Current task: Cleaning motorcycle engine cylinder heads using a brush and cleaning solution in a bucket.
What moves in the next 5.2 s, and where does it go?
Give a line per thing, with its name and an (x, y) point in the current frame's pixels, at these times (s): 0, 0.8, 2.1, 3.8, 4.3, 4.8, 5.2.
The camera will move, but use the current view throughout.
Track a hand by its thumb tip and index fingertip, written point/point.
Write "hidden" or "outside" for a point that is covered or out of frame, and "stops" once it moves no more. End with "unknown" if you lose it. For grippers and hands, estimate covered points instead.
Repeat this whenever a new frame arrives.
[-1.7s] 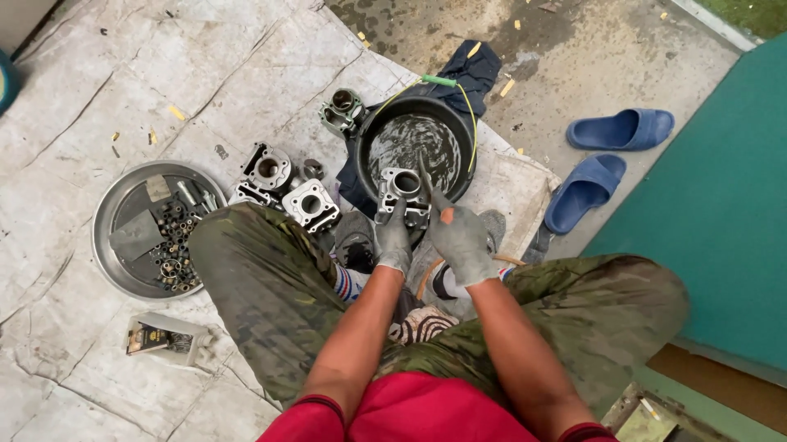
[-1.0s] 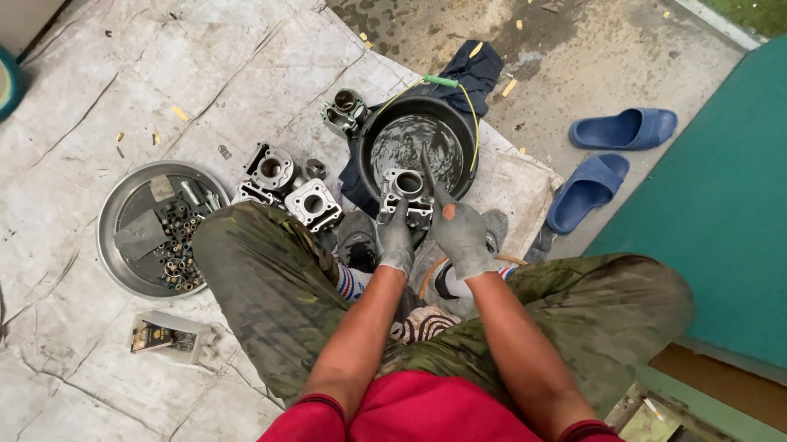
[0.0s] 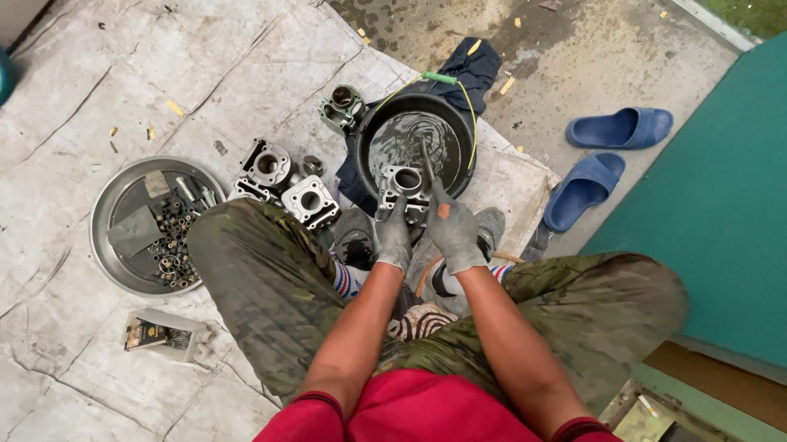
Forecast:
orange-handled wire brush: (432, 173) (432, 176) (429, 180) hidden hidden (489, 199) (442, 176)

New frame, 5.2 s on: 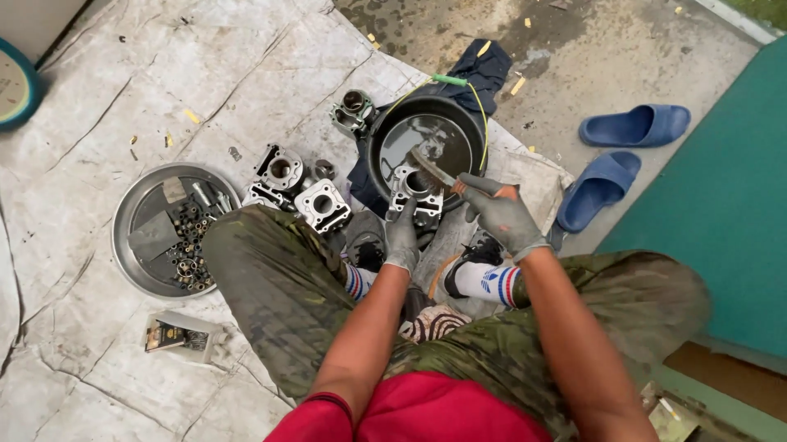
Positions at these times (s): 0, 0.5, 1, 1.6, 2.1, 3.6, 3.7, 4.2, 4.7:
orange-handled wire brush: (450, 180) (445, 182) (441, 189) (441, 179) (441, 206) (459, 181) (455, 183) (443, 186) (446, 207)
right hand: (461, 186)/(462, 173) (449, 213)/(449, 189) (441, 225)/(439, 218) (441, 216)/(436, 196) (442, 232)/(444, 200) (455, 192)/(459, 180) (455, 194)/(456, 182) (445, 214)/(446, 195) (444, 214)/(444, 198)

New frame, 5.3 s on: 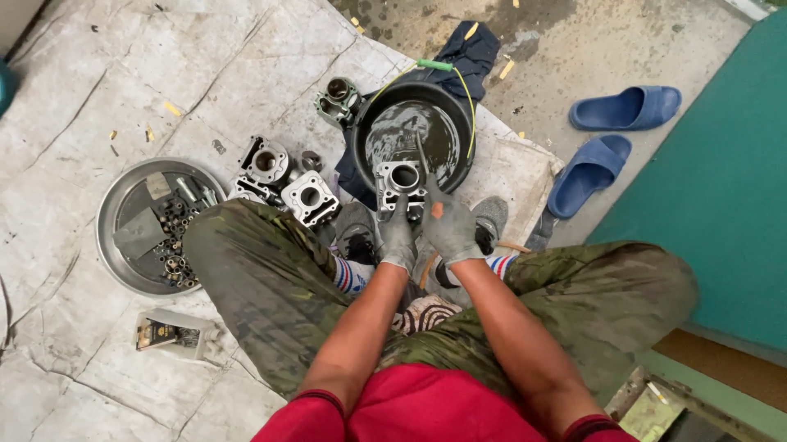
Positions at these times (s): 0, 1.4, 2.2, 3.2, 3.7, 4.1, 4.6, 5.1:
orange-handled wire brush: (427, 171) (428, 167) (430, 183) (427, 171) (429, 192) (434, 182) (428, 172) (429, 194)

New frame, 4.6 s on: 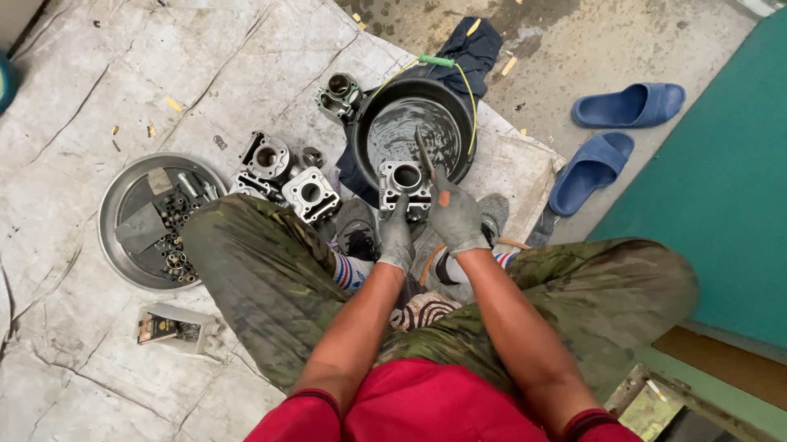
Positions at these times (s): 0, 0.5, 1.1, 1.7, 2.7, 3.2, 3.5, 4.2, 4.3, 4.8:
orange-handled wire brush: (429, 167) (430, 189) (430, 178) (433, 168) (431, 170) (427, 176) (448, 170) (450, 176) (440, 191) (432, 182)
right hand: (434, 193)/(438, 169) (433, 209)/(435, 181) (430, 206)/(436, 184) (436, 204)/(439, 175) (432, 200)/(439, 175) (431, 208)/(435, 181) (447, 182)/(453, 162) (454, 190)/(460, 180) (440, 206)/(445, 188) (437, 213)/(431, 189)

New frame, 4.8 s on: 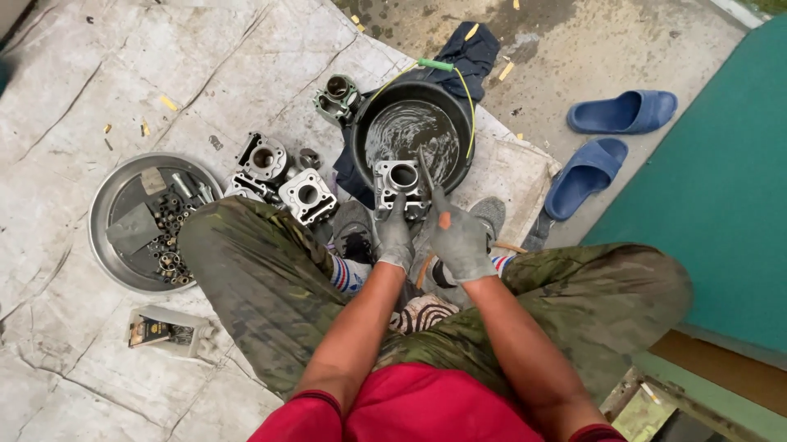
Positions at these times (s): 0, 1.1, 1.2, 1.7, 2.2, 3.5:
orange-handled wire brush: (430, 185) (439, 206) (443, 211) (457, 182) (435, 178) (438, 177)
right hand: (435, 216)/(429, 192) (429, 217)/(446, 220) (431, 222)/(449, 223) (461, 200)/(466, 184) (439, 196)/(441, 177) (437, 184)/(439, 171)

